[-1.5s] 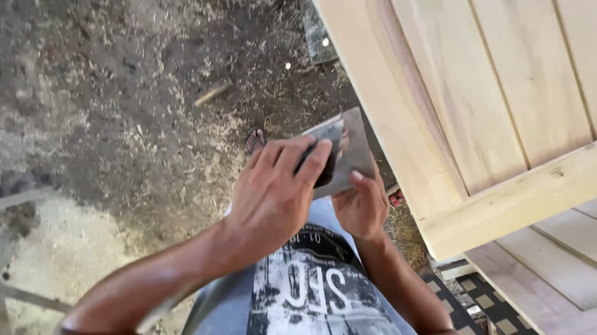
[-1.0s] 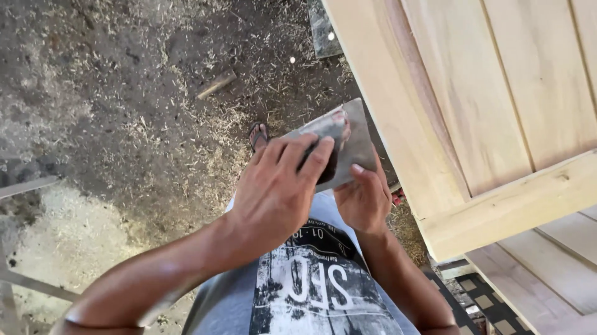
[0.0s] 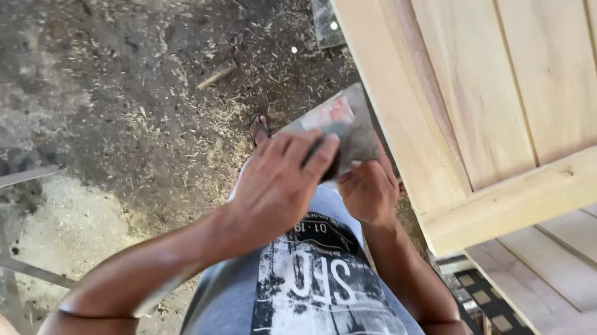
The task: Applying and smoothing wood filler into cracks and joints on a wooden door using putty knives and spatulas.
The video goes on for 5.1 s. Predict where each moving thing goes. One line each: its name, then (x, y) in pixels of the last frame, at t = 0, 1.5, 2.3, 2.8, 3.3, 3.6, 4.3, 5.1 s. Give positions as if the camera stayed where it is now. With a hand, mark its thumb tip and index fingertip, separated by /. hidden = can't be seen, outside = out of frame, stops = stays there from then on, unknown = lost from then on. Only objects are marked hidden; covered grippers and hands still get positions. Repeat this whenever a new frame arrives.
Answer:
dark metal putty scraper: (322, 151) (303, 138) (222, 93) outside outside (184, 10) (176, 40) outside
wide steel scraper with pink filler: (340, 130) (340, 130) (302, 96) (259, 79) (236, 64) (214, 40) (245, 6) (194, 10)
left hand: (313, 175)/(331, 139) (289, 156)/(313, 127) (232, 133)/(237, 116) outside outside (173, 10)/outside (162, 29)/(187, 28) (91, 20)/outside
right hand: (357, 162)/(348, 129) (376, 142)/(364, 108) (361, 60)/(306, 45) (303, 21)/(267, 30) (253, 1)/(252, 35) outside/(213, 11) outside outside

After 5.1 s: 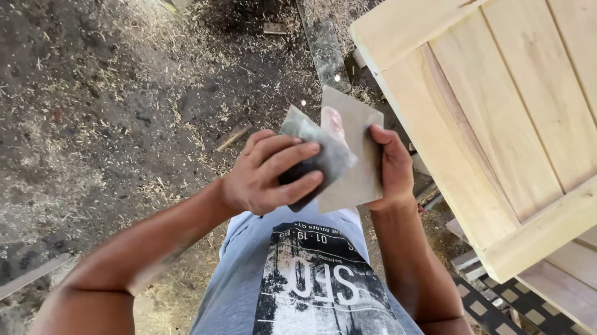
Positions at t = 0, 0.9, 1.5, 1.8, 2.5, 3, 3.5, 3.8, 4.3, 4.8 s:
dark metal putty scraper: (312, 156) (401, 88) (422, 46) (432, 43) (435, 32) (427, 45) (439, 28) (447, 25) (448, 38) (490, 5)
wide steel scraper with pink filler: (353, 149) (381, 68) (416, 48) (420, 40) (430, 39) (407, 40) (424, 34) (430, 28) (409, 34) (430, 19)
left hand: (306, 186)/(321, 177) (389, 115)/(411, 68) (420, 79)/(436, 27) (428, 78)/(441, 22) (434, 64)/(442, 9) (429, 80)/(441, 28) (437, 60)/(448, 4) (439, 62)/(452, 3) (446, 72)/(460, 16) (484, 45)/outside
right hand: (375, 127)/(342, 119) (415, 93)/(399, 53) (436, 75)/(413, 35) (441, 73)/(416, 29) (446, 67)/(421, 23) (442, 72)/(413, 35) (450, 68)/(418, 22) (453, 58)/(424, 13) (451, 57)/(426, 22) outside

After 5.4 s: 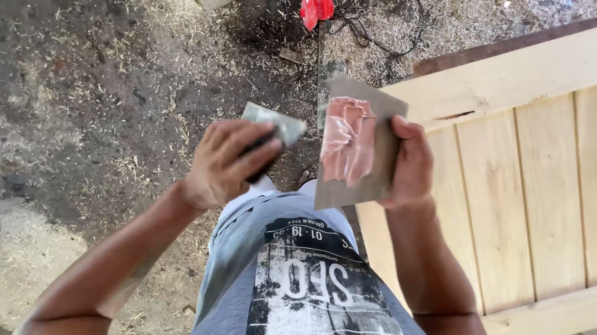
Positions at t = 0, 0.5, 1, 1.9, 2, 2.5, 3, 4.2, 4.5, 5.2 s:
dark metal putty scraper: (268, 138) (248, 44) (263, 80) (239, 72) (226, 63) (259, 51) (335, 93) (411, 81) (449, 62) outside
wide steel scraper with pink filler: (355, 141) (322, 124) (300, 84) (290, 96) (297, 101) (310, 83) (341, 82) (390, 85) (410, 82) (387, 32)
left hand: (276, 160)/(278, 140) (232, 42)/(250, 10) (250, 77)/(269, 62) (223, 104)/(233, 85) (226, 101)/(226, 76) (237, 74)/(257, 29) (315, 116)/(343, 73) (382, 104)/(416, 65) (416, 79)/(465, 52) outside
right hand: (404, 117)/(368, 111) (358, 85)/(340, 96) (309, 57)/(293, 77) (317, 78)/(285, 65) (325, 84)/(300, 69) (322, 106)/(334, 68) (355, 117)/(367, 77) (409, 115)/(413, 76) (452, 82)/(423, 64) (446, 18)/outside

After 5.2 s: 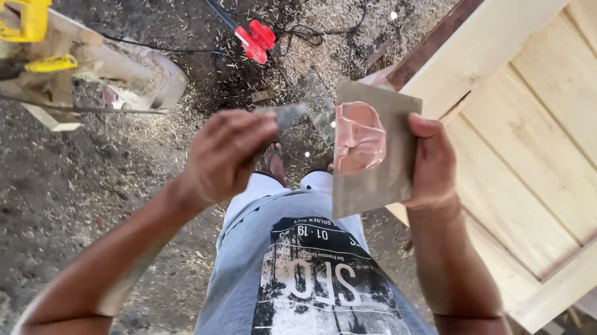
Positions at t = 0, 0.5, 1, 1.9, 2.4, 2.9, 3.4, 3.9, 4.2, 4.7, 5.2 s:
dark metal putty scraper: (275, 123) (302, 91) (367, 122) (457, 76) (415, 34) (462, 99) (481, 87) (475, 86) (459, 93) (455, 68) (527, 55)
wide steel scraper with pink filler: (372, 147) (351, 159) (392, 110) (442, 116) (438, 179) (406, 184) (426, 141) (377, 151) (361, 137) (371, 133) (424, 112)
left hand: (268, 151)/(277, 129) (292, 85)/(306, 69) (361, 111)/(377, 105) (423, 78)/(449, 84) (388, 28)/(425, 18) (453, 63)/(481, 84) (466, 83)/(464, 105) (483, 68)/(475, 90) (469, 75)/(460, 95) (446, 58)/(448, 82) (525, 41)/(523, 68)
right hand: (420, 115)/(387, 103) (386, 125)/(363, 133) (421, 96)/(402, 105) (467, 128)/(457, 88) (458, 198)/(448, 185) (426, 197)/(424, 176) (445, 159)/(444, 149) (383, 170)/(389, 169) (365, 156)/(369, 157) (376, 152)/(380, 151) (439, 125)/(444, 120)

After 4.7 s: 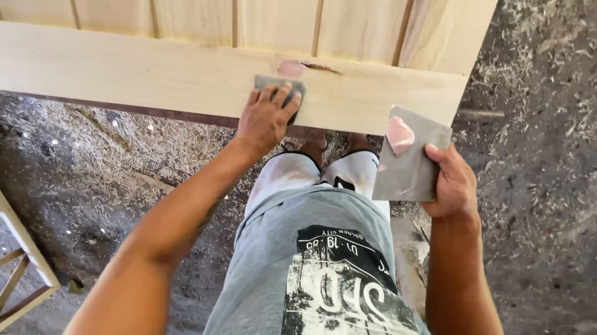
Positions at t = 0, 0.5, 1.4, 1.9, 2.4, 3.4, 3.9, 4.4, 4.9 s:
dark metal putty scraper: (281, 96) (301, 146) (307, 113) (313, 72) (297, 95) (326, 81) (328, 73) (313, 90) (363, 150)
wide steel scraper with pink filler: (411, 156) (380, 150) (409, 139) (411, 150) (406, 147) (418, 146) (413, 151) (413, 152) (386, 137)
left hand: (281, 112)/(295, 90) (294, 161)/(314, 140) (289, 118)/(317, 104) (297, 82)/(311, 64) (300, 114)/(313, 92) (306, 85)/(328, 75) (311, 81)/(325, 68) (319, 118)/(333, 93) (355, 181)/(381, 160)
right hand: (434, 146)/(420, 126) (387, 132)/(364, 108) (425, 128)/(410, 107) (431, 138)/(419, 122) (426, 133)/(414, 115) (437, 132)/(415, 114) (435, 135)/(418, 119) (433, 138)/(418, 122) (401, 135)/(386, 117)

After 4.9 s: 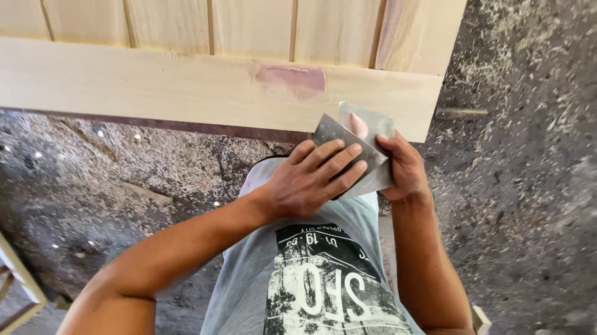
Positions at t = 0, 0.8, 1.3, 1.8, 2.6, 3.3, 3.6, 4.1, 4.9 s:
dark metal putty scraper: (345, 154) (258, 73) (371, 93) (465, 123) (408, 145) (263, 69) (294, 72) (356, 95) (419, 135)
wide steel scraper with pink filler: (370, 140) (471, 96) (488, 95) (453, 81) (458, 92) (494, 74) (492, 74) (490, 79) (520, 66)
left hand: (339, 183)/(363, 163) (267, 91)/(250, 63) (376, 109)/(369, 86) (471, 156)/(503, 130) (422, 174)/(432, 142) (270, 85)/(259, 65) (304, 90)/(284, 65) (366, 107)/(355, 82) (420, 159)/(439, 127)
right hand: (384, 137)/(370, 120) (491, 77)/(460, 65) (508, 77)/(486, 68) (477, 75)/(442, 81) (476, 64)/(444, 57) (512, 50)/(490, 43) (509, 52)/(487, 45) (506, 57)/(484, 49) (530, 40)/(484, 34)

